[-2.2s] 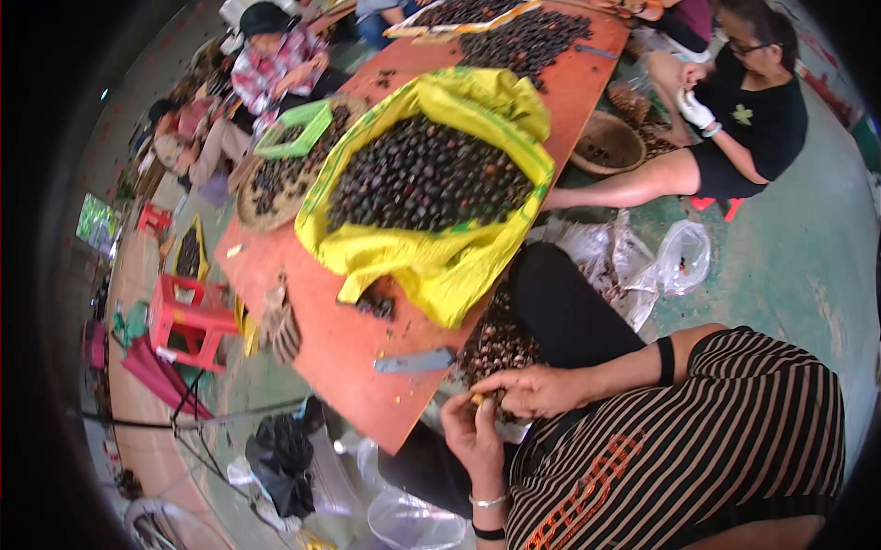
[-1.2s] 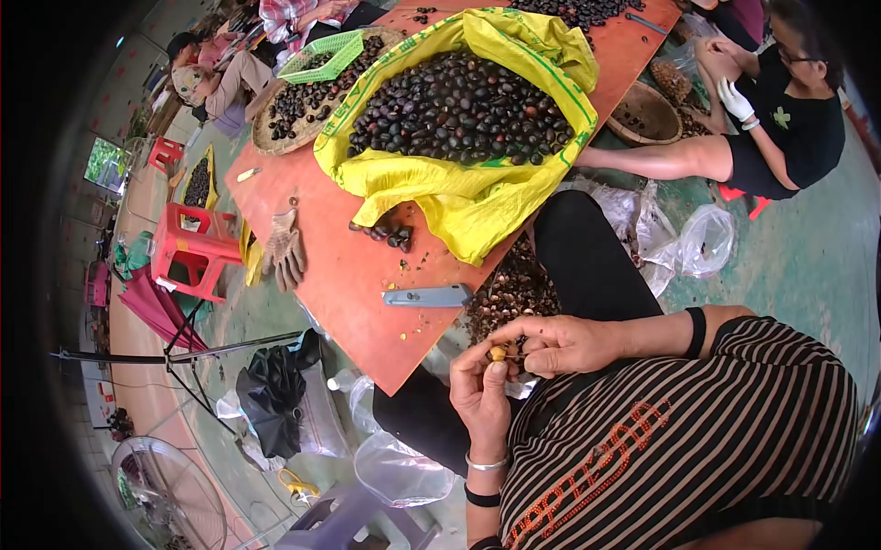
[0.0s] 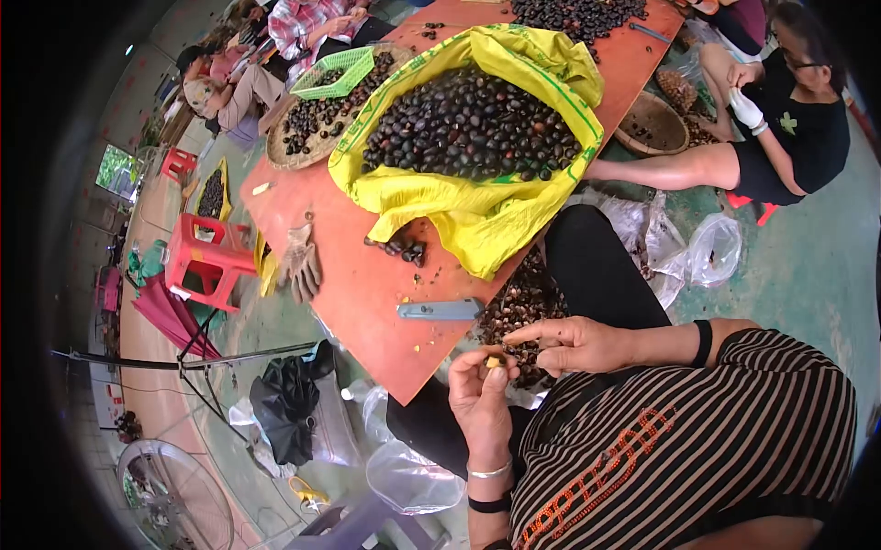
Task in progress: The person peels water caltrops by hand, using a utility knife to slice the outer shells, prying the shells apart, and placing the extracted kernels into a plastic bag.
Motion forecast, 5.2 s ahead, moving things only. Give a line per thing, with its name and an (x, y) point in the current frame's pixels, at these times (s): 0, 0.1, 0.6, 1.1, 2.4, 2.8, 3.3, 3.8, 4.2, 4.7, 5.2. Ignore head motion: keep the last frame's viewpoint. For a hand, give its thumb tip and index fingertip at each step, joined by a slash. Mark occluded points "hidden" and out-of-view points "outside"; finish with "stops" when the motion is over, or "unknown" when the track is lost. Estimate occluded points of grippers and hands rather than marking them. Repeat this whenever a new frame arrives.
yellow water caltrop kernel: (494, 362) (498, 361) (500, 363) (510, 382) (496, 357) (491, 361) (496, 364) (493, 356) (488, 361) (493, 359) (494, 364)
left hand: (501, 368)/(483, 351) (506, 367)/(487, 351) (507, 368)/(491, 359) (511, 384)/(502, 373) (501, 358)/(487, 353) (505, 367)/(486, 352) (505, 365)/(488, 349) (495, 363)/(488, 348) (487, 366)/(481, 355) (489, 369)/(485, 355) (497, 366)/(487, 358)
right hand: (539, 364)/(507, 340) (536, 369)/(502, 339) (525, 369)/(493, 350) (526, 327)/(513, 322) (520, 364)/(502, 350) (525, 363)/(501, 347) (518, 369)/(497, 354) (516, 356)/(496, 352) (519, 354)/(499, 352) (516, 370)/(495, 354) (517, 375)/(491, 359)

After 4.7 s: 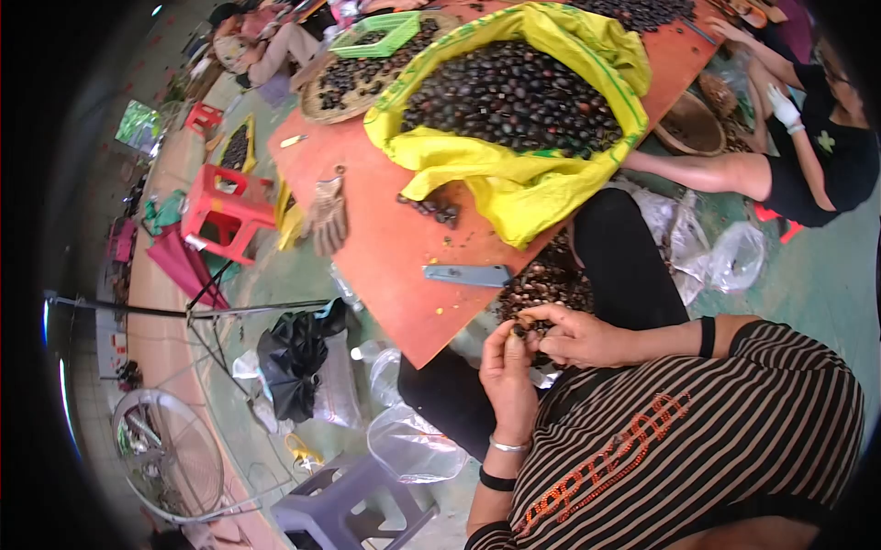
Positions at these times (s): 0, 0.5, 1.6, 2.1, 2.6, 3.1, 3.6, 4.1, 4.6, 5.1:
yellow water caltrop kernel: (519, 329) (520, 334) (504, 346) hidden hidden hidden hidden hidden hidden hidden
left hand: (514, 338)/(512, 323) (523, 336)/(513, 327) (504, 348)/(501, 336) (406, 252)/(404, 239) (396, 206)/(397, 178) (408, 197)/(408, 169) (410, 201)/(412, 167) (402, 226)/(399, 189) (395, 246)/(376, 204) (395, 228)/(385, 207)
right hand: (543, 341)/(522, 323) (543, 346)/(517, 328) (565, 327)/(541, 316) (522, 276)/(526, 259) (450, 175)/(447, 160) (436, 207)/(420, 174) (438, 234)/(422, 174) (437, 239)/(414, 192) (423, 211)/(413, 182) (430, 202)/(419, 195)

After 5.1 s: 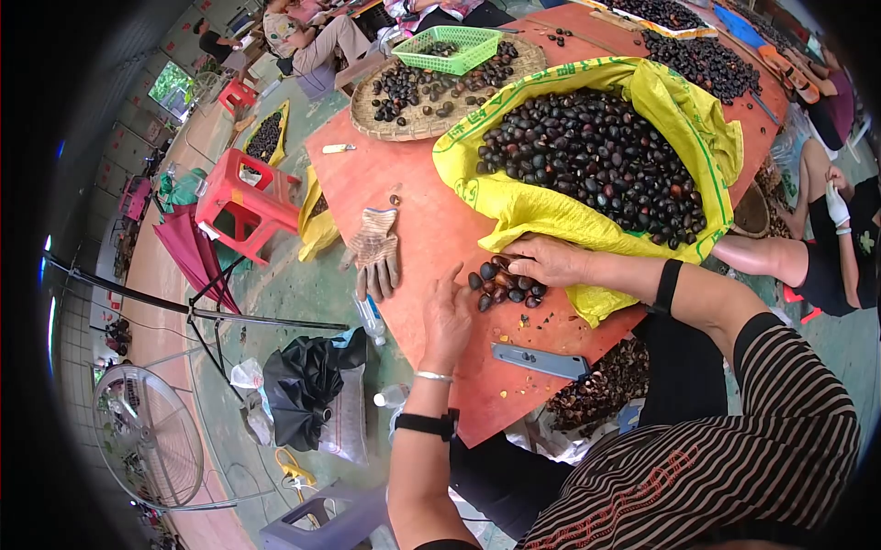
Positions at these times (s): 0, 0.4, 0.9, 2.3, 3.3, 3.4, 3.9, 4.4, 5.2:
blue-grey utility knife: (538, 360) (538, 360) (538, 360) (538, 360) (544, 363) (545, 360) (537, 374) (536, 401) (547, 363)
dark water caltrop with yellow kernel: (475, 280) (462, 289) (522, 379) (589, 471) (527, 444) (518, 437) (504, 417) (501, 414) (532, 440)
left hand: (466, 293)/(459, 267) (471, 297)/(462, 277) (521, 387)/(511, 362) (582, 469)/(574, 452) (534, 448)/(520, 428) (526, 439)/(513, 420) (507, 418)/(501, 405) (504, 415)/(497, 401) (531, 442)/(525, 423)
right hand: (513, 272)/(497, 258) (529, 283)/(513, 266) (565, 388)/(529, 365) (612, 479)/(585, 459) (597, 397)/(594, 375) (589, 387)/(588, 365) (559, 392)/(546, 371) (555, 418)/(541, 402) (562, 442)/(538, 416)

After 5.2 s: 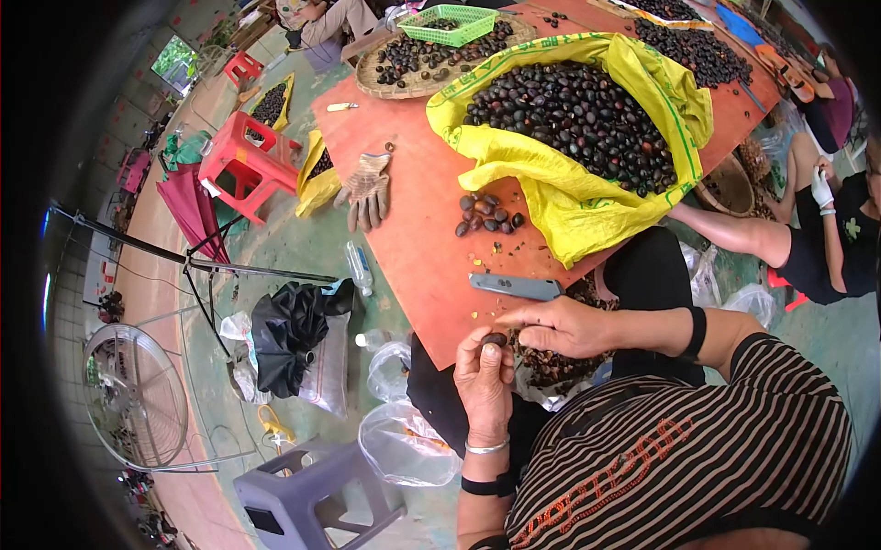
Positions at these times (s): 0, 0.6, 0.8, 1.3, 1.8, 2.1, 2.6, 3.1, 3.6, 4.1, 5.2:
dark water caltrop with yellow kernel: (494, 341) (532, 365) (538, 363) (540, 370) (538, 363) (540, 367) (558, 366) (567, 362) (583, 350) (578, 354) hidden
left hand: (493, 344)/(489, 328) (528, 368)/(520, 350) (539, 366)/(533, 348) (534, 372)/(540, 354) (535, 364)/(534, 350) (542, 369)/(534, 355) (560, 369)/(540, 356) (579, 369)/(566, 360) (581, 352)/(569, 336) (580, 358)/(563, 349) (594, 381)/(581, 371)
right hand: (522, 340)/(500, 317) (558, 379)/(524, 350) (565, 373)/(532, 351) (577, 366)/(545, 359) (573, 365)/(543, 349) (586, 357)/(565, 346) (590, 376)/(555, 358) (582, 359)/(554, 344) (608, 364)/(575, 339) (602, 363)/(571, 342) (593, 344)/(569, 332)

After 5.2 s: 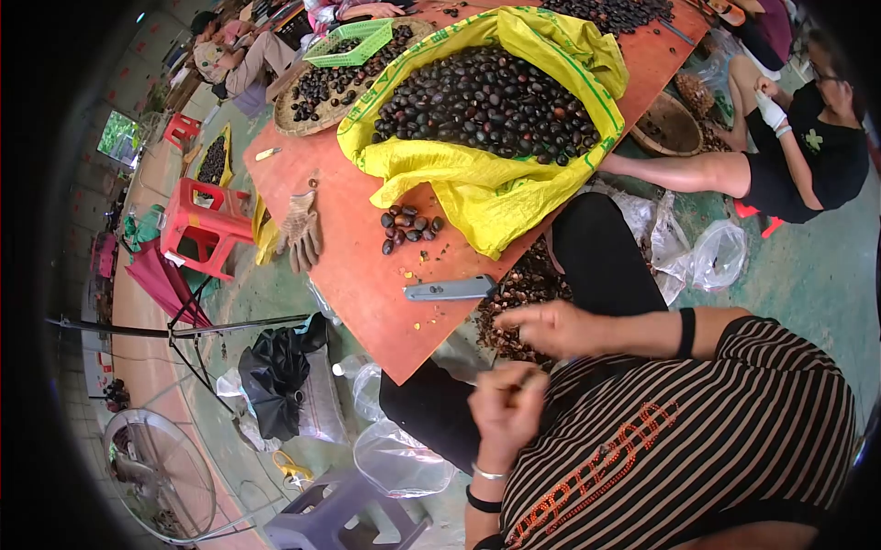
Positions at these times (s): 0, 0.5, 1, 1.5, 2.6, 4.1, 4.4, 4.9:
dark water caltrop with yellow kernel: hidden (500, 363) (501, 365) (504, 369) (521, 372) (490, 369) stops
left hand: (532, 374)/(513, 367) (499, 367)/(485, 349) (503, 369)/(491, 365) (508, 370)/(496, 372) (521, 374)/(510, 362) (499, 370)/(483, 360) (504, 374)/(485, 368) (495, 375)/(488, 368)
right hand: (526, 335)/(502, 327) (529, 379)/(497, 338) (529, 376)/(493, 351) (533, 378)/(500, 358) (540, 334)/(523, 331) (521, 378)/(490, 361) (523, 372)/(491, 361) (517, 369)/(496, 364)

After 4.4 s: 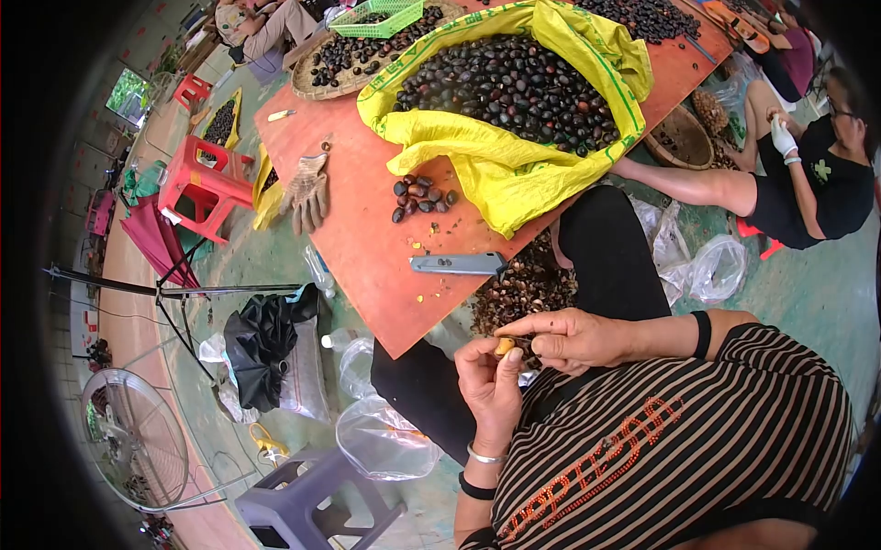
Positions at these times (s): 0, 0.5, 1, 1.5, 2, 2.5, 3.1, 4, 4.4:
yellow water caltrop kernel: hidden hidden hidden (492, 382) hidden hidden (499, 374) (508, 368) (490, 366)
dark water caltrop with yellow kernel: (505, 345) (502, 347) (495, 359) (496, 351) (501, 342) (512, 350) (516, 351) (502, 337) (477, 343)
left hand: (513, 350)/(494, 342) (503, 351)/(497, 343) (502, 359)/(491, 353) (491, 360)/(493, 341) (515, 347)/(496, 328) (532, 354)/(504, 340) (530, 357)/(505, 344) (487, 333)/(506, 325) (453, 340)/(478, 336)
right hand: (534, 348)/(501, 336) (527, 346)/(504, 341) (524, 356)/(502, 351) (531, 344)/(511, 343) (538, 336)/(513, 321) (537, 353)/(509, 340) (543, 360)/(514, 346) (538, 331)/(516, 308) (525, 343)/(504, 321)

